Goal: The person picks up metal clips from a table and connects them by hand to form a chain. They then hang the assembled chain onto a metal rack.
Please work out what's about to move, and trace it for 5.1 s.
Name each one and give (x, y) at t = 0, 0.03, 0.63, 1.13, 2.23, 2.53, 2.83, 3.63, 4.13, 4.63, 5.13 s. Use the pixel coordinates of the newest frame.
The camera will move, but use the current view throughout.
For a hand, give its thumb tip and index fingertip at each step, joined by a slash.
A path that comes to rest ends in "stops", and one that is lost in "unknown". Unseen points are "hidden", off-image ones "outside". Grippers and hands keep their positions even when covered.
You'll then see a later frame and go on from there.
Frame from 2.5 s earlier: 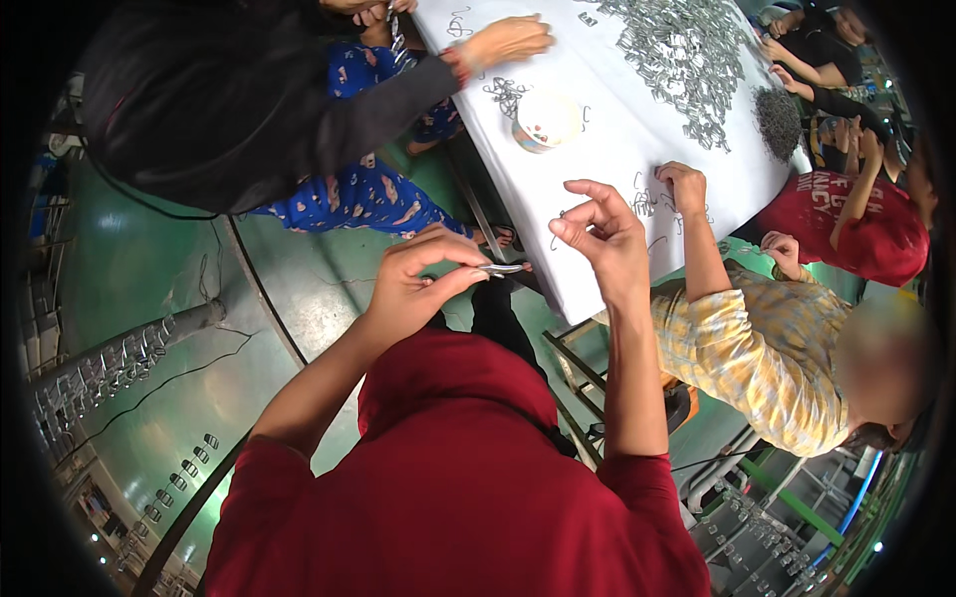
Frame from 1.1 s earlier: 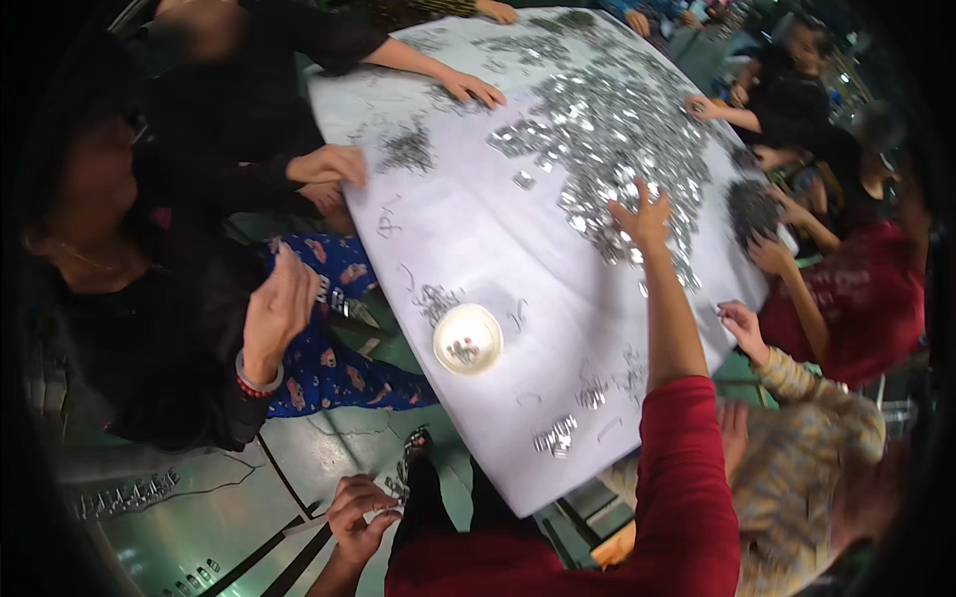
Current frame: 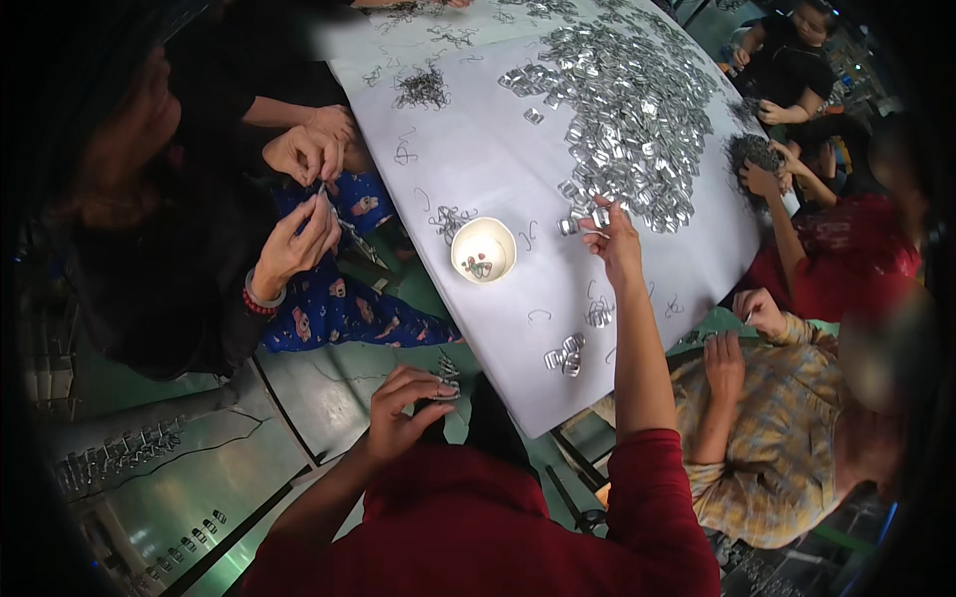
chain of metal clips: (445, 382) (445, 383) (424, 423) (426, 441) (460, 411) (450, 405) (451, 403) (443, 421) (438, 446) (437, 445) (448, 401)
silver metal clip: (595, 221) (595, 225) (468, 391) (430, 433) (459, 419) (449, 415) (450, 416) (445, 421) (440, 446) (438, 445) hidden
thin wire hook: hidden hidden hidden hidden hidden hidden (583, 295) (511, 330) (434, 451) hidden hidden
left hand: (450, 406)/(448, 390) (448, 405)/(447, 390) (426, 430)/(425, 420) (435, 454)/(430, 439) (444, 422)/(445, 415) (434, 420)/(434, 411) (435, 420)/(434, 412) (424, 420)/(424, 415) (426, 443)/(427, 437) (441, 455)/(449, 439) (448, 436)/(452, 418)
right hand: (614, 204)/(598, 201) (617, 207)/(594, 206) (465, 393)/(468, 366) (444, 435)/(442, 421) (598, 323)/(612, 308) (589, 327)/(596, 323) (584, 301)/(585, 294) (516, 324)/(521, 321) (437, 451)/(446, 441) (447, 446)/(455, 436) (571, 216)/(584, 213)

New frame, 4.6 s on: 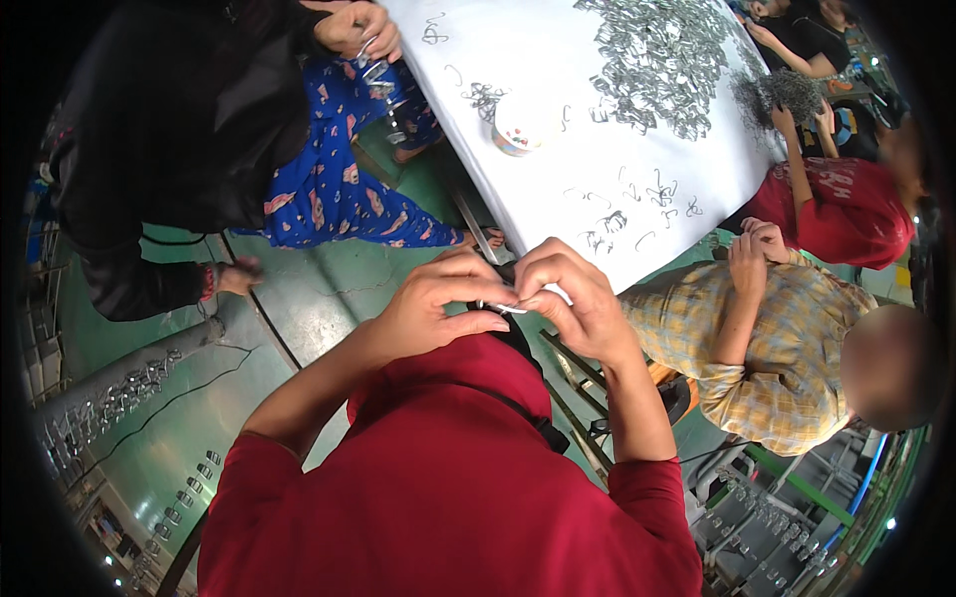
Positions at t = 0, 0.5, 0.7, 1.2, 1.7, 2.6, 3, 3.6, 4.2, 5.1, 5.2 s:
chain of metal clips: (500, 306) (501, 263) (501, 268) (491, 296) (491, 315) (509, 267) (496, 286) (484, 314) (480, 300) (476, 280) (485, 273)
silver metal clip: hidden (597, 112) (606, 111) (526, 245) (507, 301) (506, 280) (500, 289) (487, 314) (483, 297) hidden hidden
thin wire hook: hidden hidden hidden hidden hidden (624, 190) (620, 198) (498, 297) (481, 282) hidden hidden
left hand: (497, 325)/(511, 300) (501, 305)/(510, 279) (502, 302)/(508, 278) (492, 309)/(494, 288) (484, 324)/(492, 307) (488, 285)/(491, 274) (478, 289)/(481, 281) (468, 313)/(472, 304) (469, 296)/(472, 287) (485, 290)/(488, 268) (487, 287)/(490, 269)
right hand: (521, 300)/(528, 288) (597, 107)/(608, 107) (592, 118)/(604, 118) (545, 244)/(542, 238) (521, 310)/(523, 302) (626, 192)/(628, 189) (620, 202)/(621, 201) (503, 279)/(507, 275) (491, 281)/(499, 278) (490, 264)/(504, 276) (508, 249)/(522, 260)

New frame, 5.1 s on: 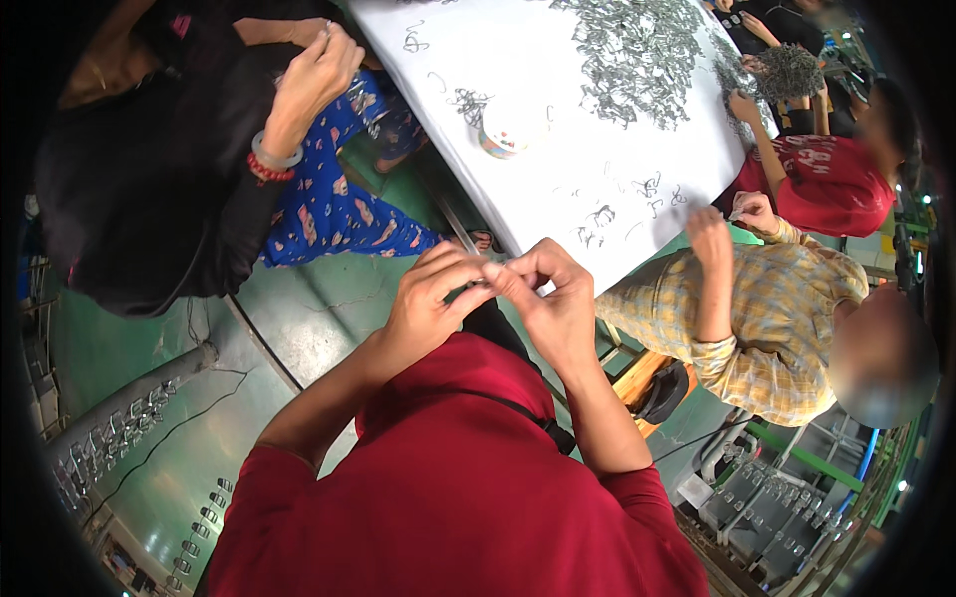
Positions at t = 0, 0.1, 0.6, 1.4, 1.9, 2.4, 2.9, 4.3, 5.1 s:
chain of metal clips: (481, 284) (489, 276) (478, 253) (483, 296) (489, 288) (492, 259) (494, 265) (501, 248) (497, 282)
silver metal clip: hidden hidden (591, 98) (496, 269) (493, 287) (490, 269) (495, 265) hidden hidden
thin wire hook: hidden hidden hidden hidden hidden (601, 175) (563, 197) hidden hidden
left hand: (490, 292)/(492, 271) (491, 289)/(494, 271) (486, 289)/(481, 267) (491, 306)/(491, 286) (475, 293)/(476, 278) (472, 279)/(471, 267) (471, 271)/(472, 260) (499, 281)/(500, 262) (495, 302)/(495, 284)
right hand: (495, 267)/(508, 277) (511, 251)/(523, 260) (580, 112)/(587, 108) (515, 273)/(507, 259) (504, 295)/(497, 283) (611, 180)/(616, 178) (563, 196)/(578, 186) (610, 109)/(617, 113) (611, 121)/(616, 124)

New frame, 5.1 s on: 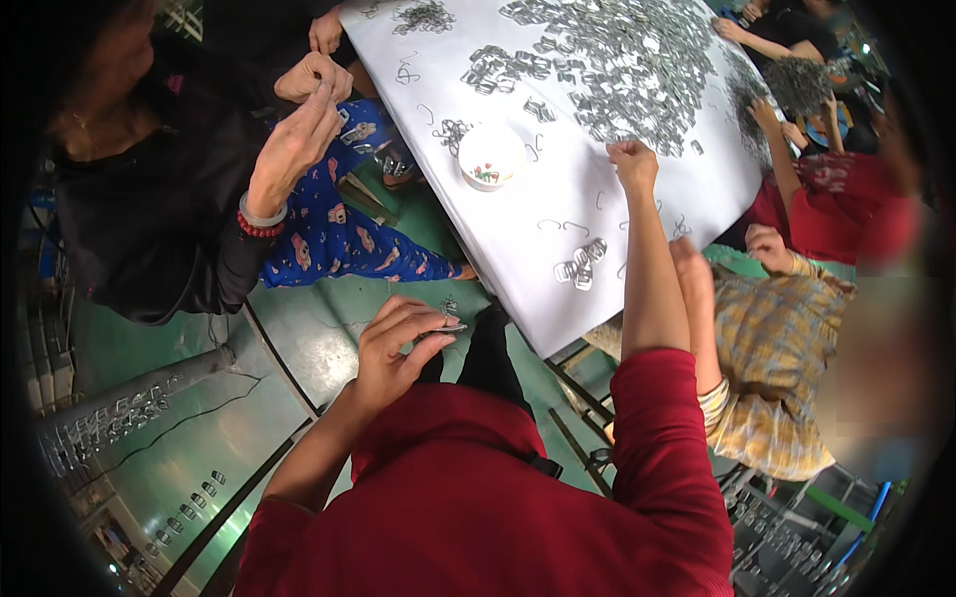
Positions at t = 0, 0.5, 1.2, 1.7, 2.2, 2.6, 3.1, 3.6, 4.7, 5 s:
chain of metal clips: (451, 319) (467, 346) (469, 328) (489, 300) (490, 301) (494, 340) (515, 470) (575, 587) outside outside
silver metal clip: (618, 146) (476, 317) (472, 328) (484, 307) (489, 306) (495, 339) (517, 471) (576, 588) outside outside
thin wire hook: hidden hidden hidden hidden (622, 222) (594, 314) (562, 497) outside outside outside
left hand: (450, 339)/(448, 321) (463, 354)/(467, 338) (463, 332)/(465, 317) (469, 316)/(470, 305) (467, 312)/(469, 300) (474, 340)/(476, 331) (504, 462)/(508, 459) (572, 584)/(578, 582) outside outside
right hand: (608, 146)/(615, 149) (495, 325)/(494, 305) (494, 340)/(489, 327) (620, 228)/(618, 224) (625, 222)/(629, 224) (594, 306)/(593, 273) (574, 497)/(571, 489) outside outside outside

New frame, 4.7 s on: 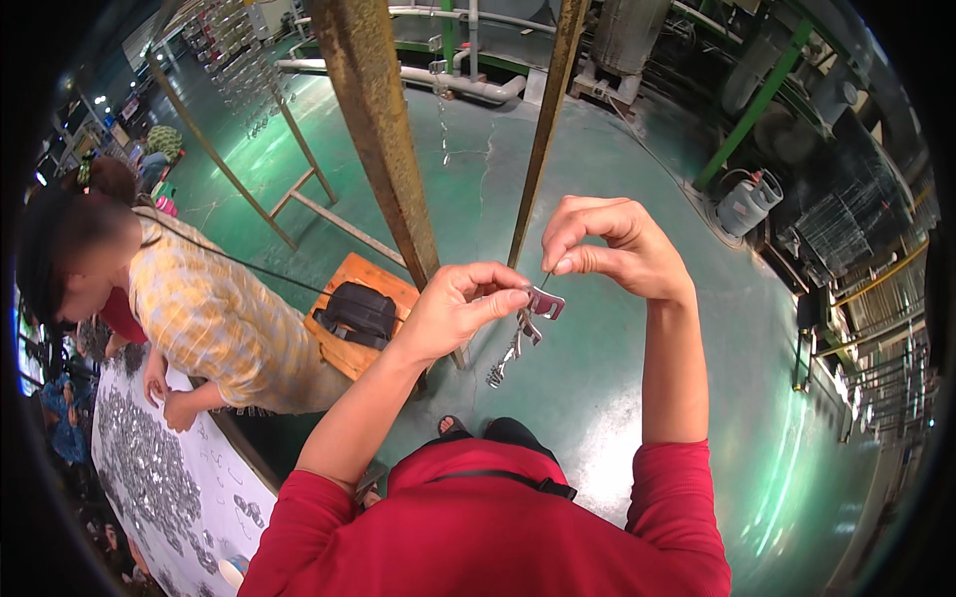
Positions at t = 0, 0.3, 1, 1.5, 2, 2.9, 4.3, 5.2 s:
chain of metal clips: (523, 331) (536, 257) (559, 138) (540, 131) (516, 94) (488, 28) (443, 25) (464, 38)
silver metal clip: (545, 303) (553, 228) (557, 112) (533, 91) hidden hidden hidden hidden
thin wire hook: (547, 278) (555, 203) (559, 93) (538, 79) hidden hidden hidden hidden
left hand: (519, 300)/(526, 295) (539, 228)/(539, 204) (541, 122)/(534, 120) (526, 108)/(518, 100) (489, 47)/(481, 37) outside outside outside
right hand: (554, 273)/(555, 265) (561, 194)/(559, 190) (563, 80)/(562, 73) (543, 67)/(520, 45) (498, 18)/(484, 1) outside outside outside

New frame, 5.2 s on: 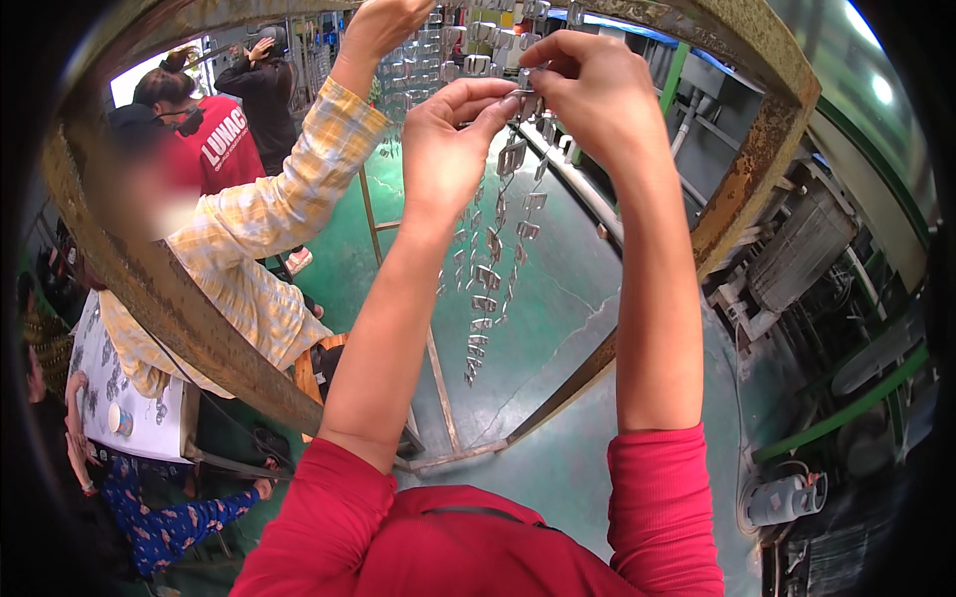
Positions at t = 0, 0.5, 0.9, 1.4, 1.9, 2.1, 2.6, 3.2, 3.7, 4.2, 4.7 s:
chain of metal clips: (494, 251) (515, 245) (516, 253) (509, 251) (494, 220) (497, 212) (502, 184) (497, 177) (498, 201) (485, 264) (485, 264)
left hand: (514, 101)/(511, 86) (515, 121)/(522, 105) (520, 138)/(538, 123) (546, 113)/(525, 92) (538, 60)/(528, 64) (539, 43)/(524, 47) (545, 7)/(526, 17) outside outside/(533, 9) (446, 144)/(451, 125) (346, 557)/(359, 545)
right hand: (550, 68)/(541, 55) (563, 88)/(560, 82) (562, 105)/(555, 96) (548, 69)/(547, 66) (545, 44)/(554, 34) (580, 84)/(594, 70) (650, 258)/(659, 245) (648, 310)/(656, 301) (644, 339)/(651, 332) (535, 413)/(534, 404) (417, 531)/(418, 521)

